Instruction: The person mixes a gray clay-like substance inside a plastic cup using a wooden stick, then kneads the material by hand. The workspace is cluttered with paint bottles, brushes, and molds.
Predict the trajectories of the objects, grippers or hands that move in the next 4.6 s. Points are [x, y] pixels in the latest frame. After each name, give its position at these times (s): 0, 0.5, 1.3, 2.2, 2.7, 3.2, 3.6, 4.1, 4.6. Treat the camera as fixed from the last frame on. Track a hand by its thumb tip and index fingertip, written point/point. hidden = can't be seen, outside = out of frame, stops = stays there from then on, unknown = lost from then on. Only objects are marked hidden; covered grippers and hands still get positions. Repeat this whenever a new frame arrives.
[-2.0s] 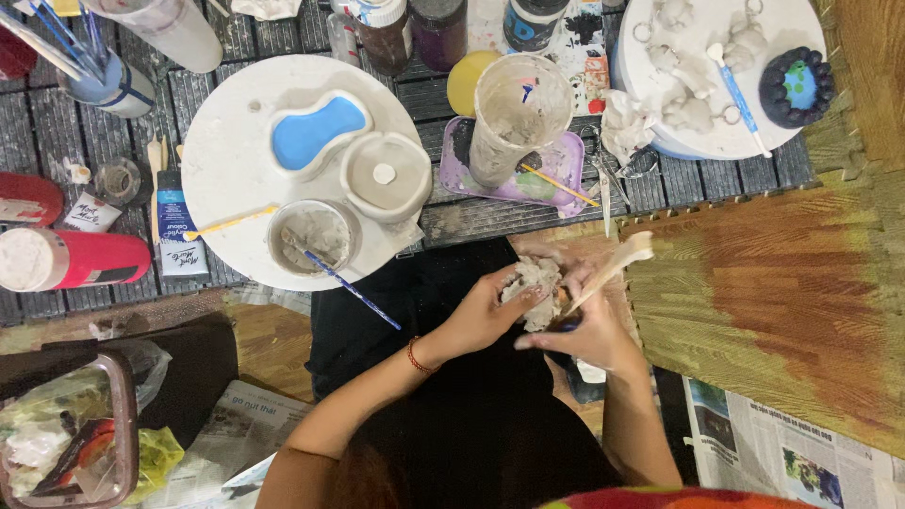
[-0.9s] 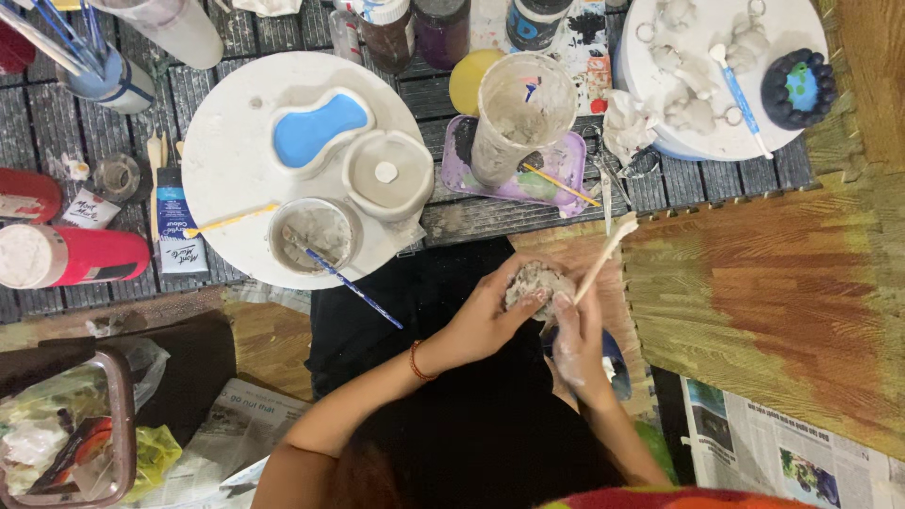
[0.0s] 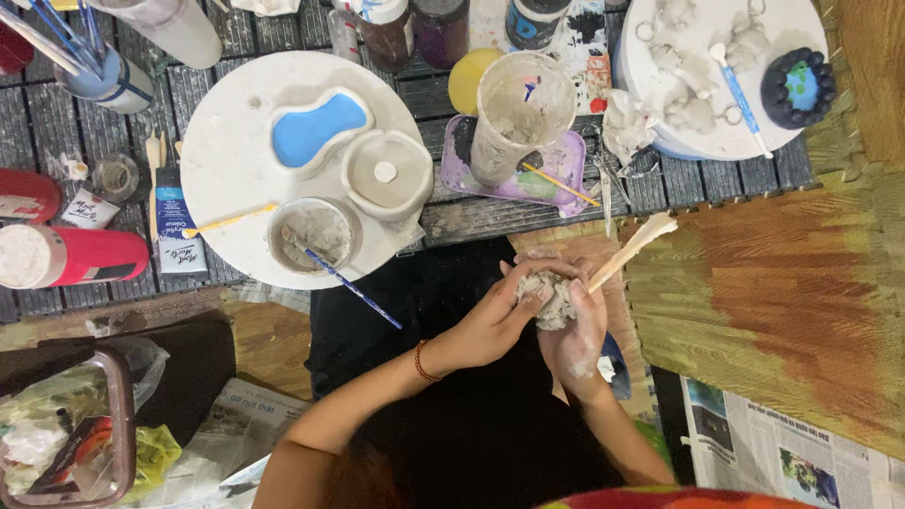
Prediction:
gray clay lump: [546, 298] [548, 287] [552, 296] [534, 300] [533, 273] [501, 275] [498, 276] [505, 277] [502, 266]
wooden mixing stick: [629, 252] [623, 329] [632, 290] [614, 293] [583, 299] [598, 259] [591, 227] [556, 138] [518, 102]
left hand: [546, 296]/[566, 274] [529, 286]/[552, 257] [529, 291]/[547, 262] [524, 273]/[531, 294] [517, 256]/[535, 230] [520, 264]/[520, 255] [509, 260]/[494, 291] [494, 246]/[514, 280] [502, 263]/[505, 206]
right hand: [581, 279]/[555, 265] [524, 325]/[591, 280] [538, 303]/[573, 293] [517, 335]/[552, 295] [544, 289]/[550, 278] [580, 263]/[571, 258] [598, 257]/[580, 251] [553, 144]/[584, 93] [556, 284]/[559, 228]

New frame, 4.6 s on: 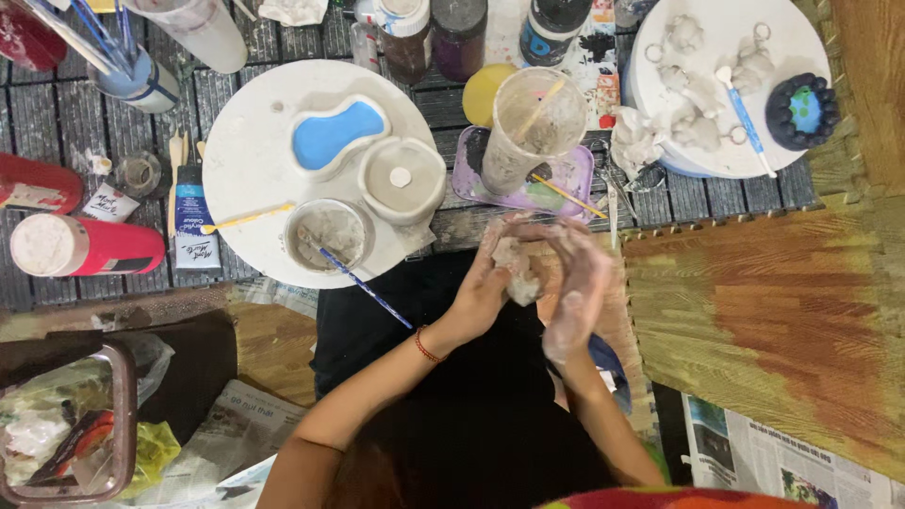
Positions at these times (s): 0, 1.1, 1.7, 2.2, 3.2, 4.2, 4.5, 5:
gray clay lump: [518, 271] [591, 271] [533, 275] [556, 283] [631, 295] [564, 259] [567, 282] [563, 300]
left hand: [517, 268]/[523, 214] [512, 269]/[538, 236] [514, 231]/[530, 270] [508, 258]/[550, 251] [521, 257]/[563, 237] [539, 286]/[547, 251] [552, 303]/[554, 266] [548, 312]/[548, 269]
right hand: [571, 291]/[575, 236] [654, 265]/[594, 268] [587, 341]/[604, 262] [518, 321]/[588, 255] [678, 285]/[636, 302] [580, 278]/[580, 280] [577, 289]/[620, 260] [564, 301]/[553, 290]

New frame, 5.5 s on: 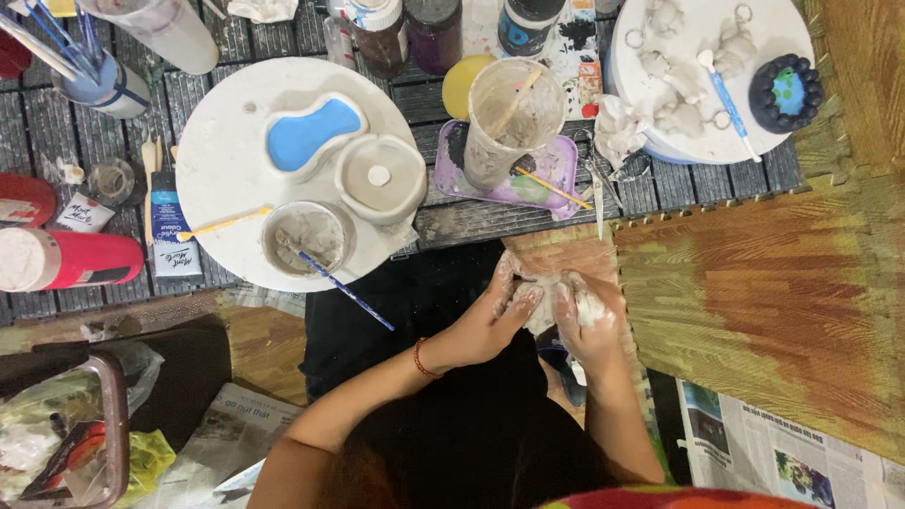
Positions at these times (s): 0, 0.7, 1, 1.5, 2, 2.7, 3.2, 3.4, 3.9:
gray clay lump: [552, 300] [558, 281] [548, 286] [546, 297] [538, 303] [544, 306] [566, 311] [567, 316] [562, 302]
left hand: [534, 301]/[533, 253] [528, 292]/[533, 255] [554, 312]/[539, 260] [543, 322]/[526, 259] [529, 304]/[520, 264] [530, 303]/[525, 264] [550, 313]/[544, 274] [547, 301]/[545, 273] [526, 290]/[540, 275]
right hand: [563, 295]/[564, 284] [548, 298]/[571, 240] [547, 311]/[580, 228] [554, 309]/[541, 278] [542, 300]/[527, 296] [535, 320]/[533, 310] [549, 317]/[547, 307] [549, 314]/[544, 314] [561, 307]/[561, 298]

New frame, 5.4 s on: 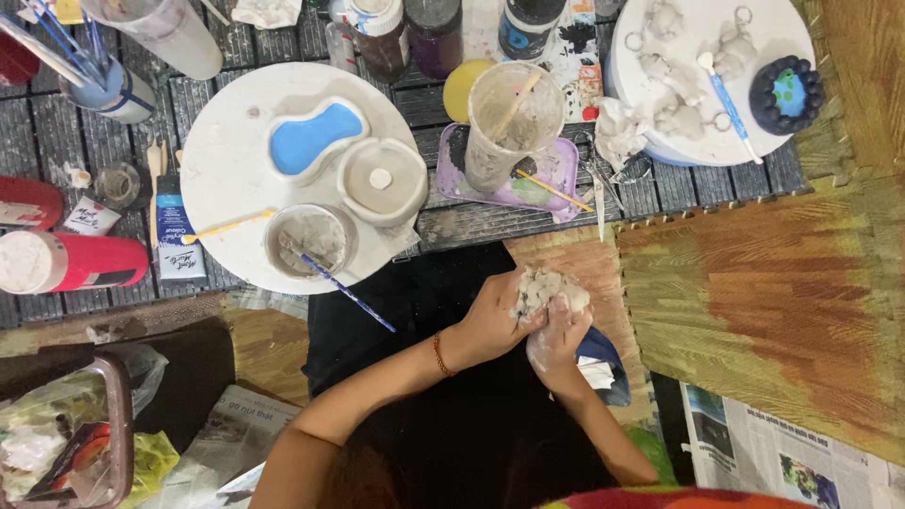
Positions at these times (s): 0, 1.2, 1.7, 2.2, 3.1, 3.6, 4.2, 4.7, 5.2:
gray clay lump: [549, 293] [558, 292] [560, 300] [541, 321] [551, 290] [566, 296] [558, 290] [560, 297] [562, 286]
left hand: [551, 315]/[537, 265] [540, 303]/[538, 265] [548, 308]/[550, 274] [511, 292]/[523, 268] [537, 292]/[518, 257] [542, 293]/[537, 249] [550, 305]/[549, 268] [544, 300]/[541, 270] [513, 295]/[521, 260]
right hand: [560, 295]/[544, 304] [574, 293]/[559, 293] [562, 292]/[552, 267] [560, 367]/[541, 289] [552, 292]/[542, 311] [576, 302]/[562, 293] [571, 298]/[574, 280] [568, 304]/[555, 300] [614, 288]/[577, 267]

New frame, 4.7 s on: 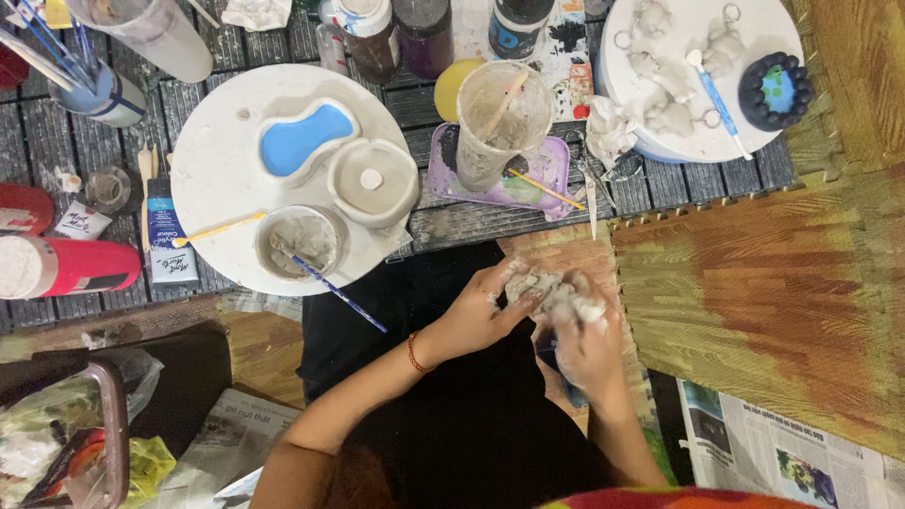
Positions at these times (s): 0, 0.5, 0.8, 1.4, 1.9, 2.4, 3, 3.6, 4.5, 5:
gray clay lump: [554, 294] [556, 283] [551, 268] [549, 265] [518, 260] [540, 289] [552, 309] [544, 278] [532, 286] [541, 298]
left hand: [538, 297]/[535, 267] [507, 292]/[515, 257] [525, 277]/[534, 257] [533, 285]/[540, 257] [515, 265]/[521, 241] [528, 294]/[534, 267] [530, 309]/[545, 284] [532, 267]/[542, 258] [535, 286]/[542, 272] [532, 292]/[545, 286]
right hand: [562, 301]/[550, 297] [608, 285]/[571, 264] [549, 279]/[572, 241] [563, 269]/[560, 251] [538, 302]/[557, 259] [527, 294]/[531, 277] [547, 315]/[549, 298] [520, 306]/[558, 266] [528, 303]/[546, 265] [550, 304]/[543, 292]

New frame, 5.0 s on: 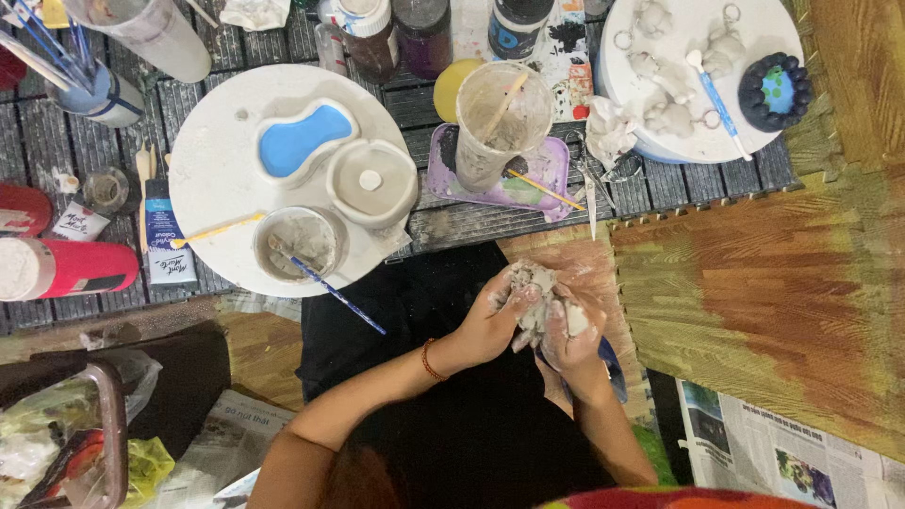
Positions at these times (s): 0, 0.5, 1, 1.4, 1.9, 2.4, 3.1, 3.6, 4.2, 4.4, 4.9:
gray clay lump: [542, 298] [544, 281] [542, 289] [537, 282] [540, 294] [549, 293] [542, 299] [560, 307] [579, 298] [560, 290] [544, 297]
left hand: [533, 292]/[545, 286] [526, 280]/[539, 255] [532, 285]/[544, 278] [535, 290]/[539, 242] [536, 301]/[551, 268] [535, 296]/[558, 261] [529, 288]/[535, 227] [534, 304]/[538, 267] [565, 322]/[542, 267] [555, 314]/[546, 263] [542, 305]/[536, 278]
right hand: [550, 304]/[543, 292] [556, 278]/[567, 263] [539, 294]/[543, 260] [581, 287]/[566, 271] [576, 319]/[558, 313] [583, 306]/[571, 247] [521, 307]/[528, 277] [550, 310]/[563, 285] [586, 303]/[598, 296] [566, 289]/[548, 302] [558, 309]/[565, 288]

